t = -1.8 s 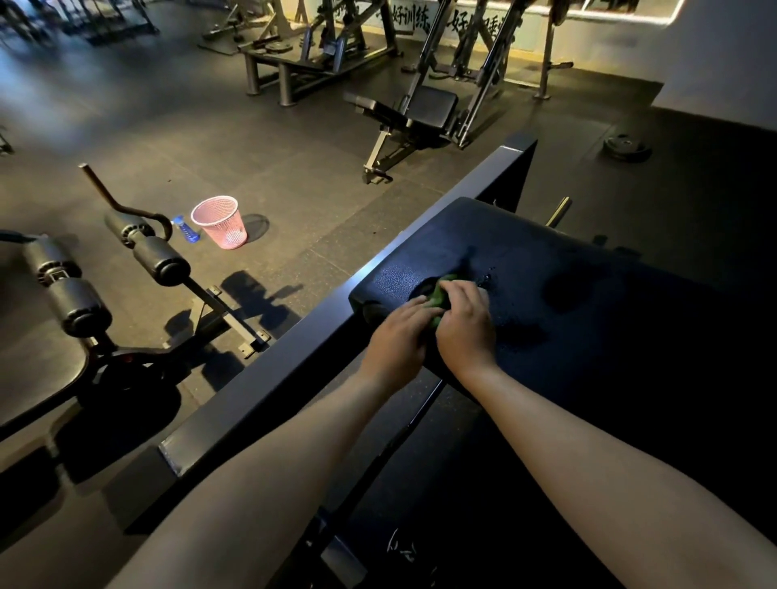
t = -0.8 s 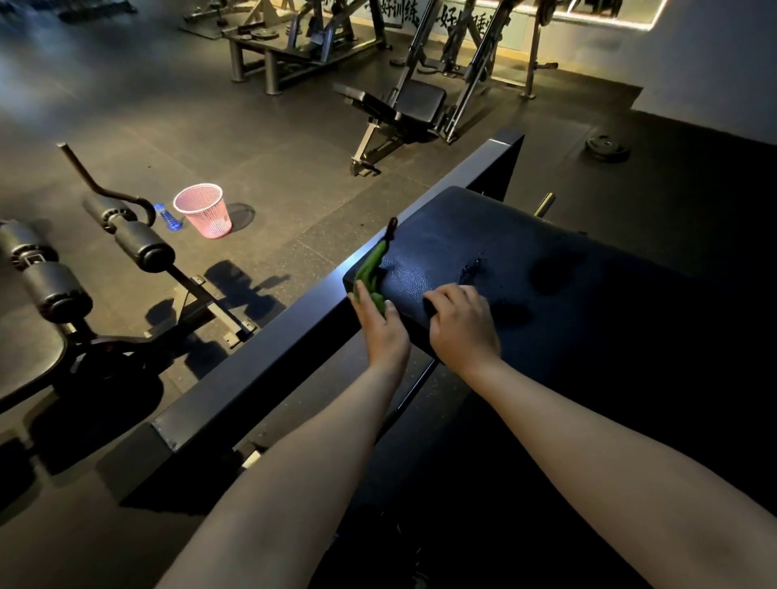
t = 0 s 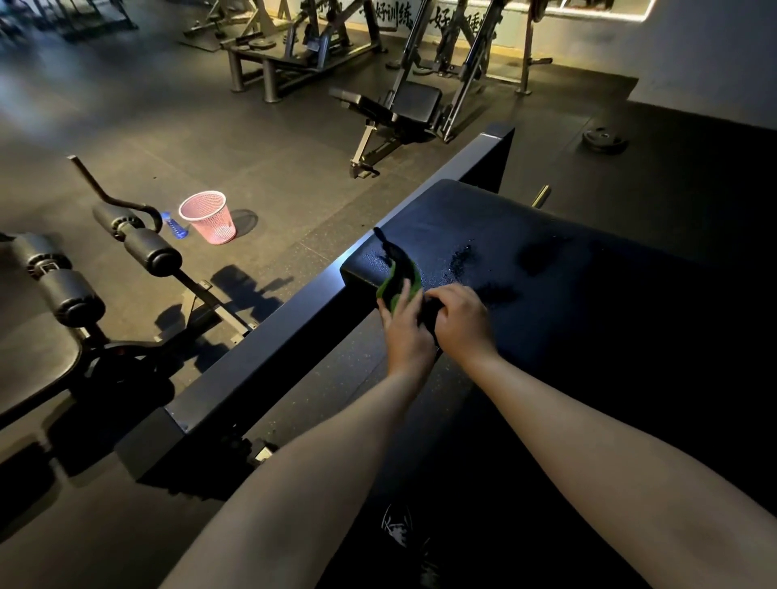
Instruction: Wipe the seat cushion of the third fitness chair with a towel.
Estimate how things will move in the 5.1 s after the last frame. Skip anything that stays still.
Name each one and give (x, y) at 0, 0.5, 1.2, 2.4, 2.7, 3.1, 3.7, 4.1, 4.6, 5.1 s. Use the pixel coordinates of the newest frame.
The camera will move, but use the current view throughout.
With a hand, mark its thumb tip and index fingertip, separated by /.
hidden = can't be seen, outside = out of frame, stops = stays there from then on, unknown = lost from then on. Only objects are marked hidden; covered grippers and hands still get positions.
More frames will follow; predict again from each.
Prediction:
green towel: (398, 277) (421, 261) (433, 261) (440, 232) (404, 265) (465, 264) (372, 276) (414, 306) (378, 284) (397, 292)
left hand: (418, 317)/(423, 286) (409, 272)/(412, 261) (396, 273)/(396, 251) (395, 275)/(395, 249) (394, 274)/(396, 250) (398, 272)/(396, 251) (353, 301)/(365, 267) (353, 316)/(366, 267) (364, 314)/(367, 269) (360, 311)/(364, 269)
right hand: (446, 307)/(432, 298) (410, 300)/(409, 257) (445, 268)/(426, 240) (454, 243)/(444, 230) (415, 271)/(403, 257) (477, 276)/(472, 264) (371, 300)/(364, 265) (417, 335)/(429, 289) (381, 307)/(364, 261) (379, 308)/(393, 271)

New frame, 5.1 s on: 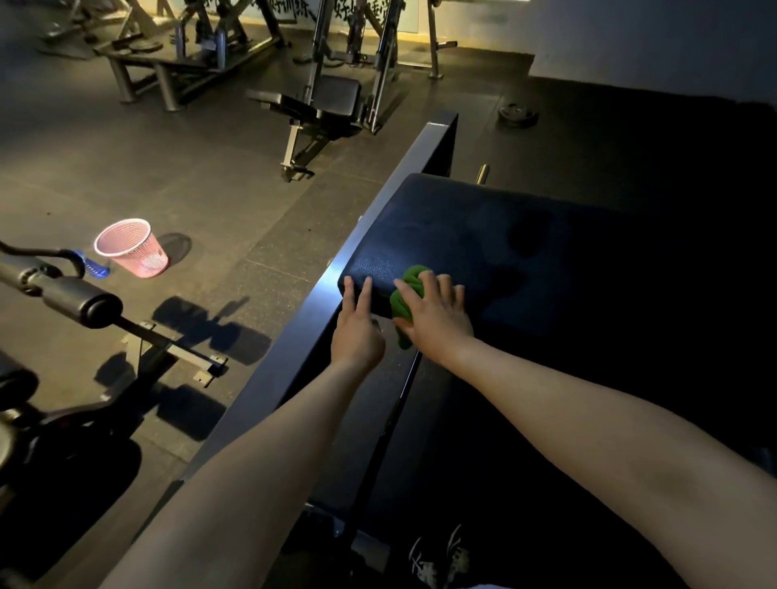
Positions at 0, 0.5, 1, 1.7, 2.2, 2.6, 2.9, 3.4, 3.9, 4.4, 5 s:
green towel: (408, 296) (436, 303) (472, 299) (518, 250) (446, 252) (521, 245) (459, 265) (469, 258) (471, 288) (527, 286) (552, 231)
left hand: (371, 323)/(365, 279) (422, 329)/(415, 284) (424, 306)/(416, 286) (423, 280)/(410, 254) (424, 281)/(408, 254) (425, 282)/(411, 255) (430, 290)/(409, 263) (422, 299)/(404, 268) (462, 279)/(446, 257) (504, 250)/(508, 250) (546, 212)/(546, 219)
right hand: (394, 316)/(399, 275) (428, 327)/(431, 283) (472, 296)/(493, 270) (526, 273)/(518, 247) (459, 278)/(441, 252) (531, 273)/(518, 246) (460, 287)/(443, 274) (480, 293)/(461, 273) (480, 274)/(487, 265) (558, 248)/(563, 249) (576, 206)/(578, 192)

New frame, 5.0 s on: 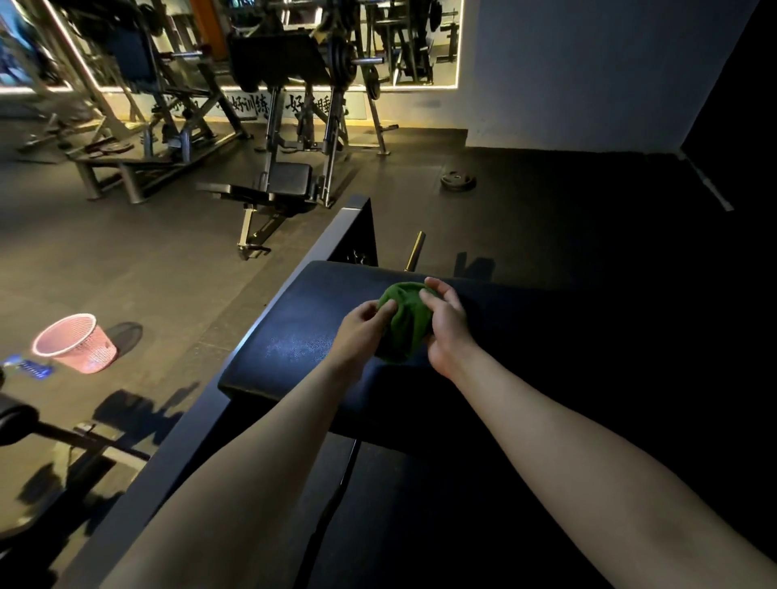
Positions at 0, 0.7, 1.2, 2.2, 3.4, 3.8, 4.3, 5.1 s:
green towel: (404, 318) (378, 313) (374, 282) (289, 303) (349, 271) (403, 267) (355, 276) (392, 281)
left hand: (392, 303)/(398, 308) (336, 333)/(311, 316) (327, 331)/(310, 310) (314, 321)/(273, 308) (349, 306)/(334, 289) (349, 307)/(335, 289) (347, 308)/(333, 290) (349, 311)/(341, 292)
right hand: (420, 294)/(424, 280) (382, 326)/(377, 316) (382, 295)/(367, 280) (294, 308)/(282, 310) (355, 276)/(343, 269) (408, 277)/(398, 273) (364, 284)/(349, 271) (402, 295)/(386, 279)

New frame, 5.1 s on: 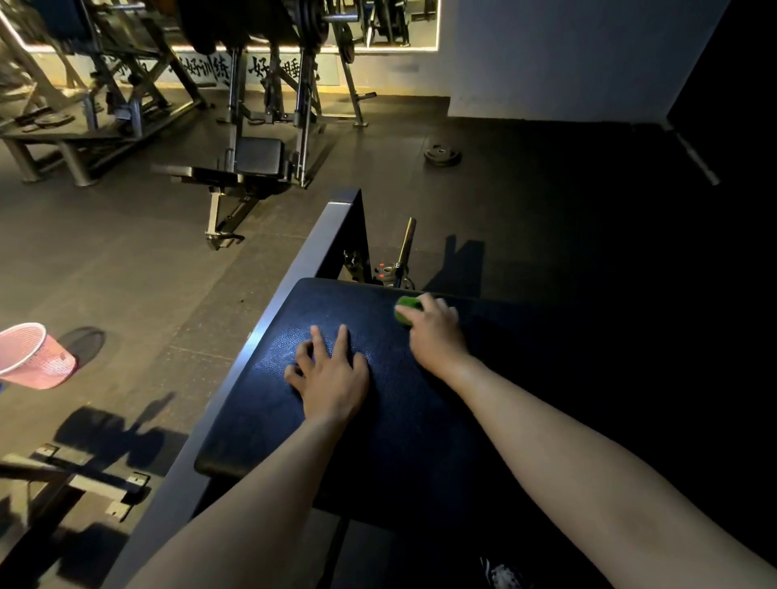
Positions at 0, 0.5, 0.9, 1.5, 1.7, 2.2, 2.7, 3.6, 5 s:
green towel: (407, 308) (371, 334) (422, 283) (467, 290) (437, 312) (460, 335) (398, 464) (479, 493) (299, 484)
left hand: (357, 352)/(344, 325) (358, 351)/(343, 324) (357, 350)/(343, 322) (384, 366)/(373, 339) (387, 369)/(374, 338) (386, 417)/(379, 381) (378, 452)/(372, 413) (384, 507)/(375, 468) (324, 496)/(316, 491)
right hand: (420, 327)/(398, 306) (382, 346)/(363, 324) (436, 299)/(417, 277) (483, 306)/(459, 285) (454, 330)/(426, 319) (478, 353)/(449, 320) (406, 469)/(383, 454) (493, 530)/(475, 497) (353, 506)/(344, 484)

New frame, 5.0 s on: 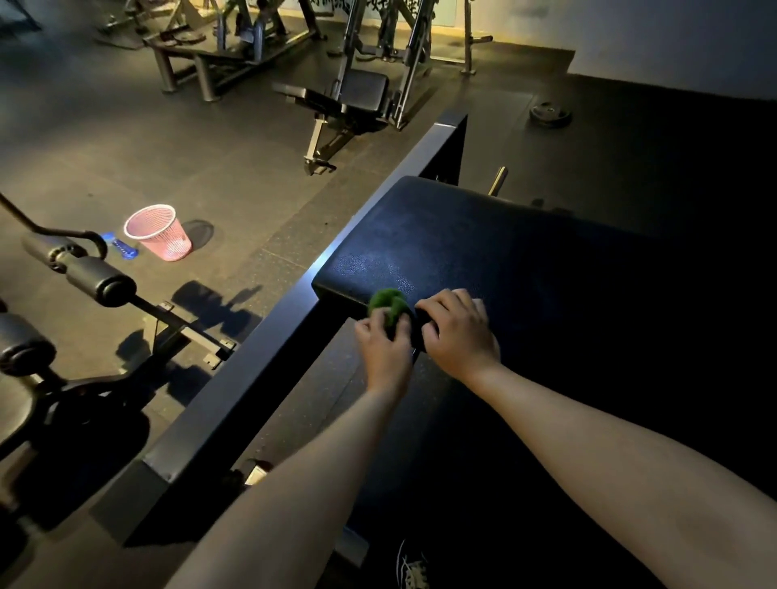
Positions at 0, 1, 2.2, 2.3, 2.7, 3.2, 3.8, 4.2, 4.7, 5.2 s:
green towel: (388, 307) (523, 367) (585, 362) (579, 356) (534, 341) (545, 288) (549, 310) (498, 374) (407, 333) (429, 354)
left hand: (406, 320)/(400, 317) (543, 374)/(528, 368) (607, 410)/(566, 373) (598, 399)/(573, 364) (502, 355)/(484, 330) (496, 352)/(480, 323) (482, 365)/(474, 330) (473, 366)/(467, 337) (392, 326)/(378, 318) (444, 355)/(430, 359)
right hand: (430, 324)/(423, 313) (573, 387)/(558, 373) (592, 384)/(581, 355) (588, 351)/(569, 333) (551, 358)/(520, 337) (557, 310)/(533, 281) (561, 327)/(536, 308) (511, 391)/(481, 371) (474, 351)/(459, 322) (475, 351)/(461, 334)

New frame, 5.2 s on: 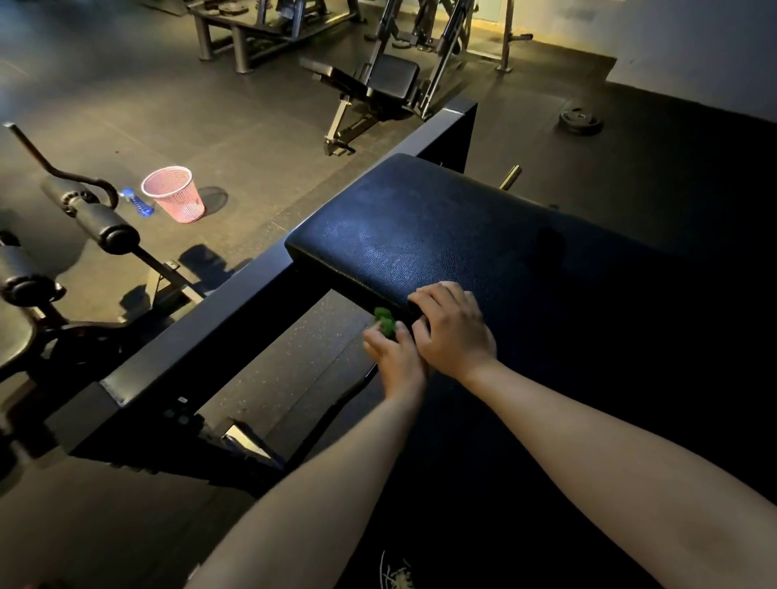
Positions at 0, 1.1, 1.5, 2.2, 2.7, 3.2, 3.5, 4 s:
green towel: (385, 323) (423, 335) (494, 356) (513, 267) (527, 213) (540, 195) (510, 185) (591, 204)
left hand: (399, 325)/(386, 329) (432, 338)/(423, 343) (509, 353)/(502, 352) (488, 264)/(477, 232) (501, 249)/(457, 227) (521, 235)/(500, 215) stops
right hand: (422, 321)/(413, 304) (499, 349)/(490, 337) (536, 351)/(529, 327) (520, 293)/(499, 269) (530, 227)/(514, 213) (546, 210)/(526, 196) (507, 201)/(495, 189) (583, 218)/(575, 210)

